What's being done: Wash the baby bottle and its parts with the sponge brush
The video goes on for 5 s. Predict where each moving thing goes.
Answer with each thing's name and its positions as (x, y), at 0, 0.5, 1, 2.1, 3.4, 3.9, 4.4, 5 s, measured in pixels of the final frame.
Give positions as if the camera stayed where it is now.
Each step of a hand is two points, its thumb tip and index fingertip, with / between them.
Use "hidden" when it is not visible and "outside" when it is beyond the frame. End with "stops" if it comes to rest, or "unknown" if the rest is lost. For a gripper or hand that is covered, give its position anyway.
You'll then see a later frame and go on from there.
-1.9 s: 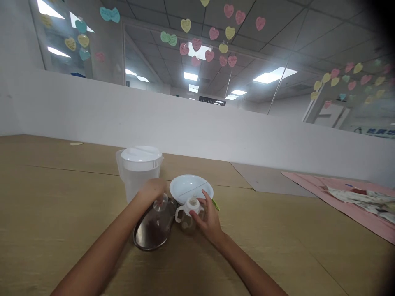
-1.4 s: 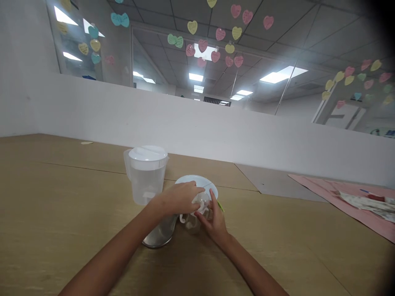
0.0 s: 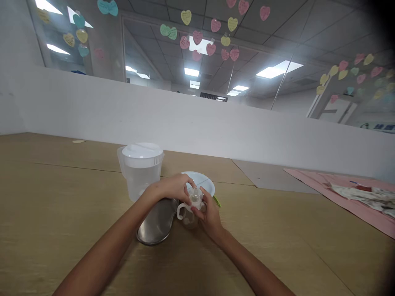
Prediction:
white bottle collar ring: (196, 202) (196, 203) (196, 205) (197, 204) (197, 206) (197, 204) (194, 181) (200, 175)
right hand: (192, 207)/(199, 189) (191, 208)/(200, 188) (188, 212)/(199, 189) (189, 213)/(197, 191) (189, 214)/(199, 191) (190, 211)/(201, 190) (190, 212)/(200, 191) (191, 213)/(192, 192)

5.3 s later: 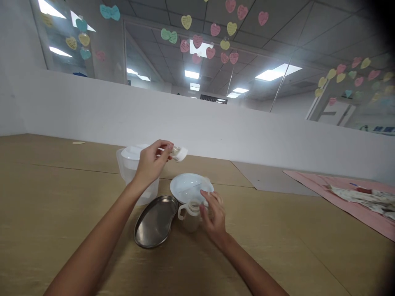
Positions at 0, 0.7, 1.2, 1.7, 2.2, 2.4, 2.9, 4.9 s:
white bottle collar ring: (180, 154) (184, 162) (185, 164) (188, 170) (193, 177) (206, 192) (213, 202) (205, 195)
clear bottle straw with valve: (206, 185) (205, 191) (203, 194) hidden hidden hidden hidden (191, 182)
left hand: (174, 147)/(175, 147) (179, 153)/(180, 154) (181, 155)/(182, 157) (186, 161)/(186, 163) (192, 168)/(192, 170) (204, 183)/(206, 184) (212, 203)/(213, 200) (167, 157)/(156, 152)
right hand: (203, 206)/(201, 194) (217, 192)/(213, 188) (209, 198)/(211, 191) (206, 197)/(201, 194) (208, 195)/(206, 192) (206, 201)/(209, 187) (205, 206)/(209, 195) (203, 197)/(205, 192)

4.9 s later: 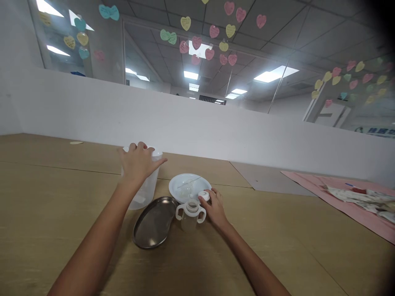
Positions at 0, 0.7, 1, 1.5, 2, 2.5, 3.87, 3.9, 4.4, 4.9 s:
translucent pitcher with white lid: (142, 181) (146, 176) (148, 175) (153, 161) (153, 157) (153, 157) (156, 156) stops
white bottle collar ring: (204, 196) (203, 195) (204, 196) (203, 197) (193, 198) stops
right hand: (201, 197)/(203, 192) (200, 197)/(202, 192) (200, 197)/(203, 196) (201, 197)/(203, 194) (206, 195)/(208, 187) (213, 193)/(208, 205) stops

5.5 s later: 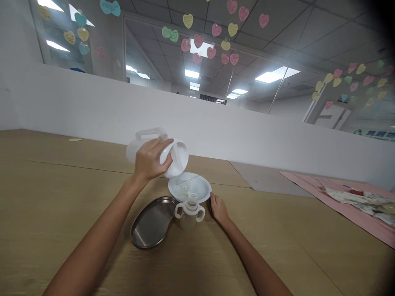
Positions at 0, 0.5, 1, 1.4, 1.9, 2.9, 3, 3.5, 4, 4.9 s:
translucent pitcher with white lid: (158, 154) (158, 153) (158, 153) (158, 153) (164, 164) (154, 165) stops
left hand: (169, 154)/(173, 142) (170, 154)/(173, 141) (169, 154)/(173, 141) (167, 151)/(171, 139) (168, 148)/(170, 139) (176, 157)/(179, 143) stops

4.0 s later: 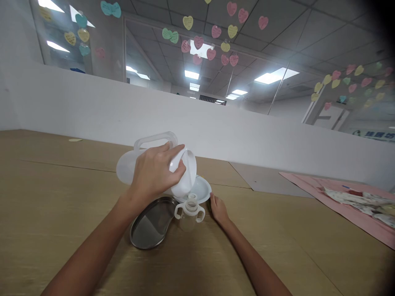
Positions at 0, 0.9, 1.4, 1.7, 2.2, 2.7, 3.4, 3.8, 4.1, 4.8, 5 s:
translucent pitcher with white lid: (157, 167) (157, 166) (151, 168) (145, 169) (142, 171) (139, 172) stops
clear bottle straw with valve: (189, 181) (189, 181) (189, 181) (189, 181) (189, 181) (189, 181) (189, 181) (193, 178) (196, 179) (198, 172) (192, 168)
yellow sponge brush with green handle: hidden hidden hidden hidden hidden hidden hidden hidden hidden (221, 179) (214, 174)
left hand: (180, 161)/(183, 146) (179, 160)/(182, 146) (142, 141)/(142, 137) (135, 143)/(134, 140) unknown
right hand: (211, 193)/(208, 205) (211, 193)/(208, 205) (211, 193)/(208, 205) (211, 193)/(209, 206) (211, 193)/(209, 206) (212, 194)/(209, 206) (212, 193)/(208, 205) (212, 193)/(208, 205) (212, 195)/(209, 205) (228, 194)/(225, 188) (223, 191)/(218, 187)

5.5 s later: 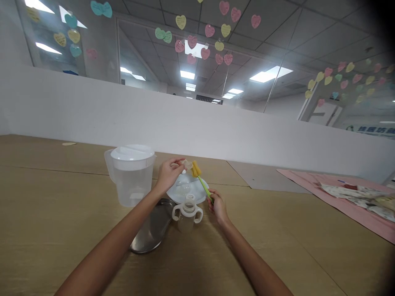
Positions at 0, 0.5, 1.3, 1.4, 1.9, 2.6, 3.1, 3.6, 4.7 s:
clear bottle straw with valve: (187, 166) (188, 165) (187, 169) (186, 171) (186, 170) (188, 169) (188, 168) (186, 169) (150, 219)
left hand: (184, 166)/(185, 160) (181, 169)/(188, 163) (184, 167)/(183, 169) (184, 167)/(183, 170) (182, 167)/(183, 175) (188, 166)/(189, 171) (188, 167)/(188, 169) (186, 169)/(182, 172) (171, 197)/(169, 195)

